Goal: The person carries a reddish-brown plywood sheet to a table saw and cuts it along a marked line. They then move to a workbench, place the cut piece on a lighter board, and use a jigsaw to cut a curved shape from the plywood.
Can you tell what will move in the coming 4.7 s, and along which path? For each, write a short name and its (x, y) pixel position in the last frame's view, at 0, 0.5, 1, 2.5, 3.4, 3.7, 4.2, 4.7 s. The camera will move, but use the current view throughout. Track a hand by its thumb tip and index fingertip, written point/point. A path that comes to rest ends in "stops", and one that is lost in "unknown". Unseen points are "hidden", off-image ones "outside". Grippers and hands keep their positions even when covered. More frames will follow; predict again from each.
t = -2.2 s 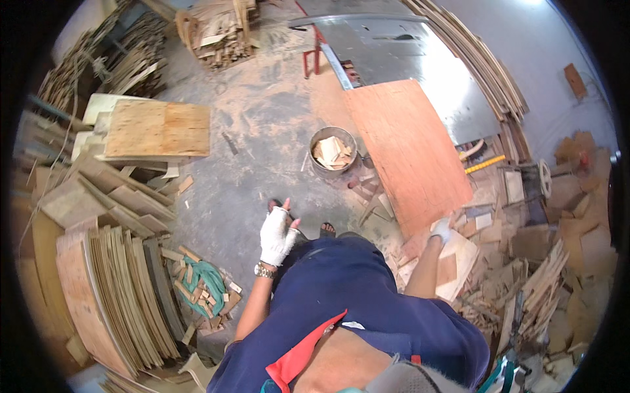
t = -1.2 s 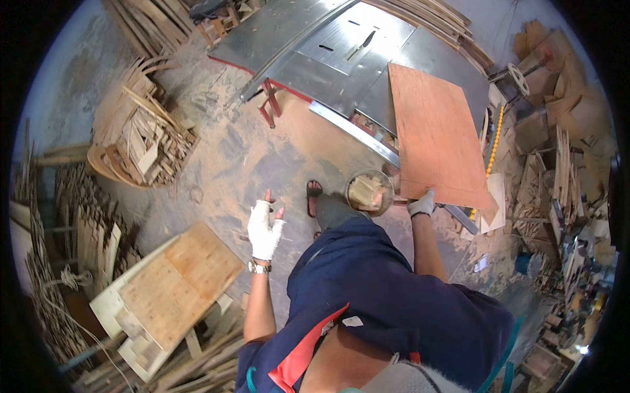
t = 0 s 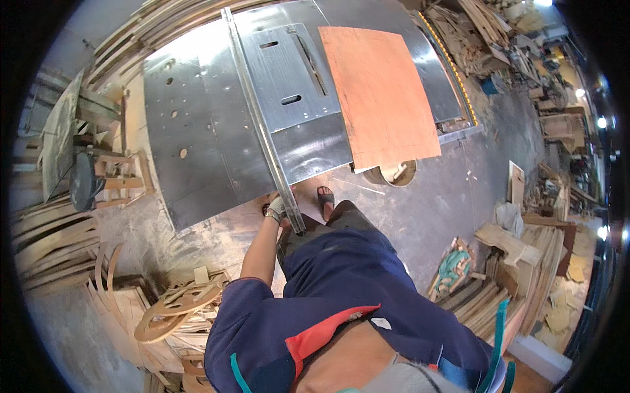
long metal rip fence: (254, 113) (251, 113) (249, 105) (188, 129) stops
left hand: (285, 188)/(291, 191) (287, 203)/(295, 206) (278, 199)/(266, 196) (285, 201)/(289, 168) (280, 211)/(284, 175) (277, 212)/(285, 174) (285, 202)/(288, 171) (283, 196)/(290, 167)
right hand: (387, 262)/(389, 262) (382, 274)/(381, 275) (387, 232)/(384, 232) (317, 194)/(319, 190) (308, 200)/(311, 195) (309, 198)/(311, 194) (311, 191)/(315, 187) (314, 181)/(318, 177)

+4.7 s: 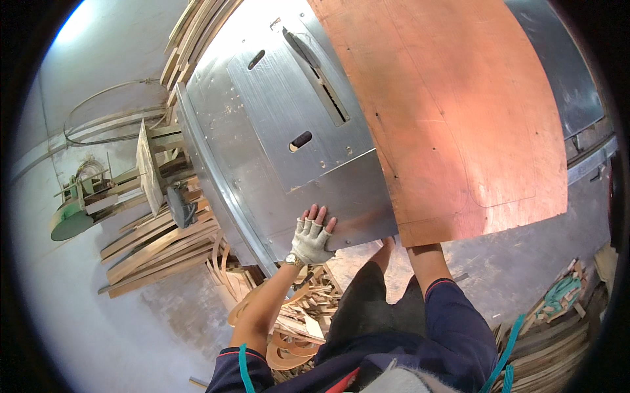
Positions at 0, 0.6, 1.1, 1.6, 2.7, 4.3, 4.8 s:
reddish-brown plywood sheet: (453, 108) (459, 81) (464, 157) (399, 230) (363, 194) (356, 182) (354, 175)
left hand: (333, 246)/(334, 217) (340, 240)/(339, 209) (393, 241)/(378, 230) (361, 297)/(358, 305) (365, 295)/(336, 278) unknown
right hand: (394, 204)/(404, 194) (544, 195)/(532, 184) (509, 266)/(501, 261) (494, 305)/(509, 287) (450, 283)/(471, 245) (449, 272)/(469, 232) (447, 269)/(468, 226)

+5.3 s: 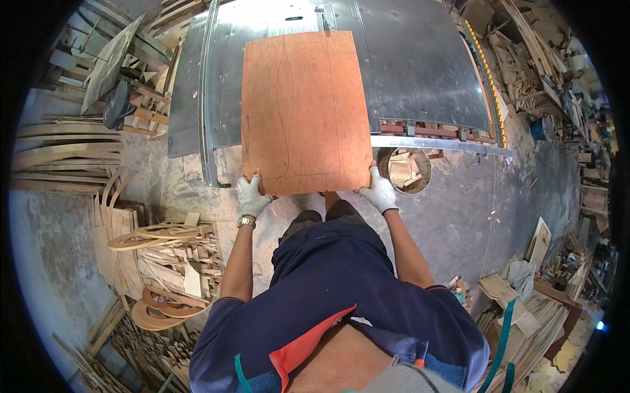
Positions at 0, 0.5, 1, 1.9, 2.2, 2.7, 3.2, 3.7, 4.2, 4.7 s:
reddish-brown plywood sheet: (305, 108) (305, 104) (304, 98) (303, 87) (303, 85) (301, 82) (301, 78) (302, 72) (301, 66) (301, 60)
left hand: (274, 198)/(256, 169) (274, 195)/(254, 164) (273, 186)/(254, 157) (268, 172)/(255, 145) (268, 167)/(256, 140) (304, 164)/(292, 138) (301, 155)/(291, 134) (301, 150)/(292, 124) (301, 143)/(292, 115) (302, 134)/(291, 110)
right hand: (356, 191)/(375, 161) (355, 186)/(374, 156) (356, 179)/(373, 149) (356, 165)/(371, 138) (358, 160)/(371, 134) (358, 158)/(366, 129) (359, 150)/(360, 126) (354, 144)/(359, 118) (355, 137)/(359, 112) (352, 130)/(358, 105)

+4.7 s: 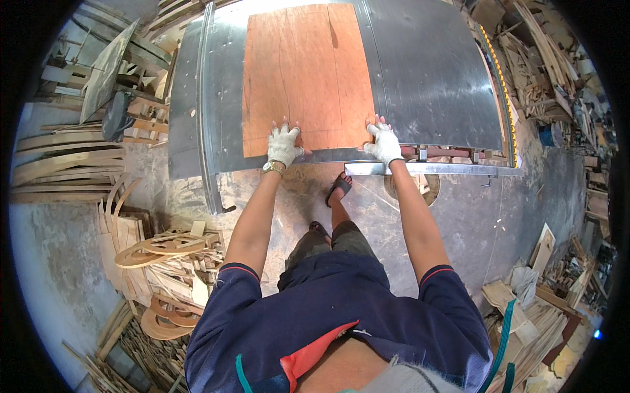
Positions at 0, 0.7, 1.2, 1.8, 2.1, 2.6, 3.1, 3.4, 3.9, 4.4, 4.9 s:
reddish-brown plywood sheet: (306, 73) (307, 63) (306, 59) (306, 51) (305, 48) (305, 46) (304, 45) (304, 44) (304, 42) stops
left hand: (309, 154)/(296, 127) (308, 142)/(296, 114) (307, 134)/(295, 105) unknown
right hand: (360, 149)/(367, 121) (360, 136)/(367, 110) (359, 128)/(365, 102) (358, 118)/(364, 93) (358, 113)/(364, 89) (357, 107)/(363, 82) (357, 101)/(362, 77) unknown

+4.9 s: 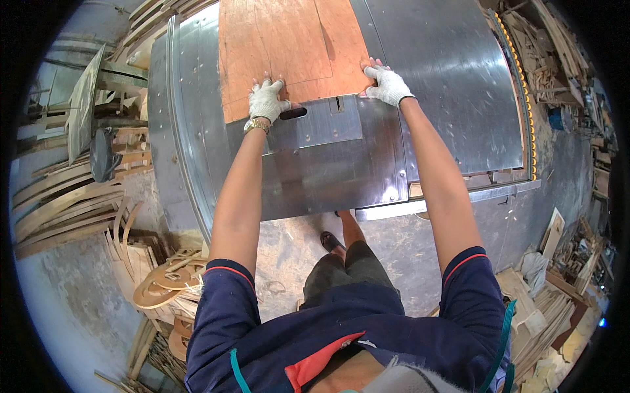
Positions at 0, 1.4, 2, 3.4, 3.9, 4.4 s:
reddish-brown plywood sheet: (289, 43) (282, 20) (265, 7) (241, 57) (253, 135) (268, 164)
narrow reddish-brown plywood strip: hidden hidden outside (386, 56) (464, 98) (568, 130)
left hand: (296, 108)/(281, 78) (293, 91)/(277, 62) (283, 65)/(268, 41) (209, 125)/(216, 122) (231, 216)/(239, 204) (247, 238)/(255, 227)

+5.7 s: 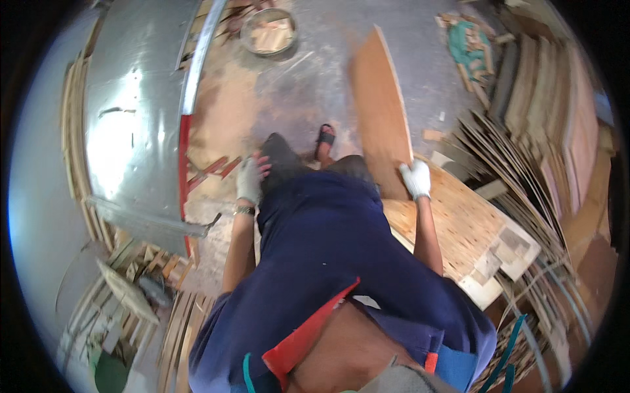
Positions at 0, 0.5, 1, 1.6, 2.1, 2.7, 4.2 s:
reddish-brown plywood sheet: (382, 113) (355, 191) (329, 218) (345, 213) (334, 182) (351, 142) (365, 129)
left hand: (252, 155)/(260, 153) (245, 142)/(227, 133) (187, 136)/(168, 132) (188, 126)/(173, 124) (280, 141)/(281, 124) (346, 152)/(354, 148) (350, 147)/(327, 139)
right hand: (400, 164)/(408, 170) (352, 244)/(357, 249) (344, 264)/(344, 273) (338, 266)/(339, 272) (327, 228)/(326, 230) (375, 200)/(380, 199) (486, 261)/(487, 271)

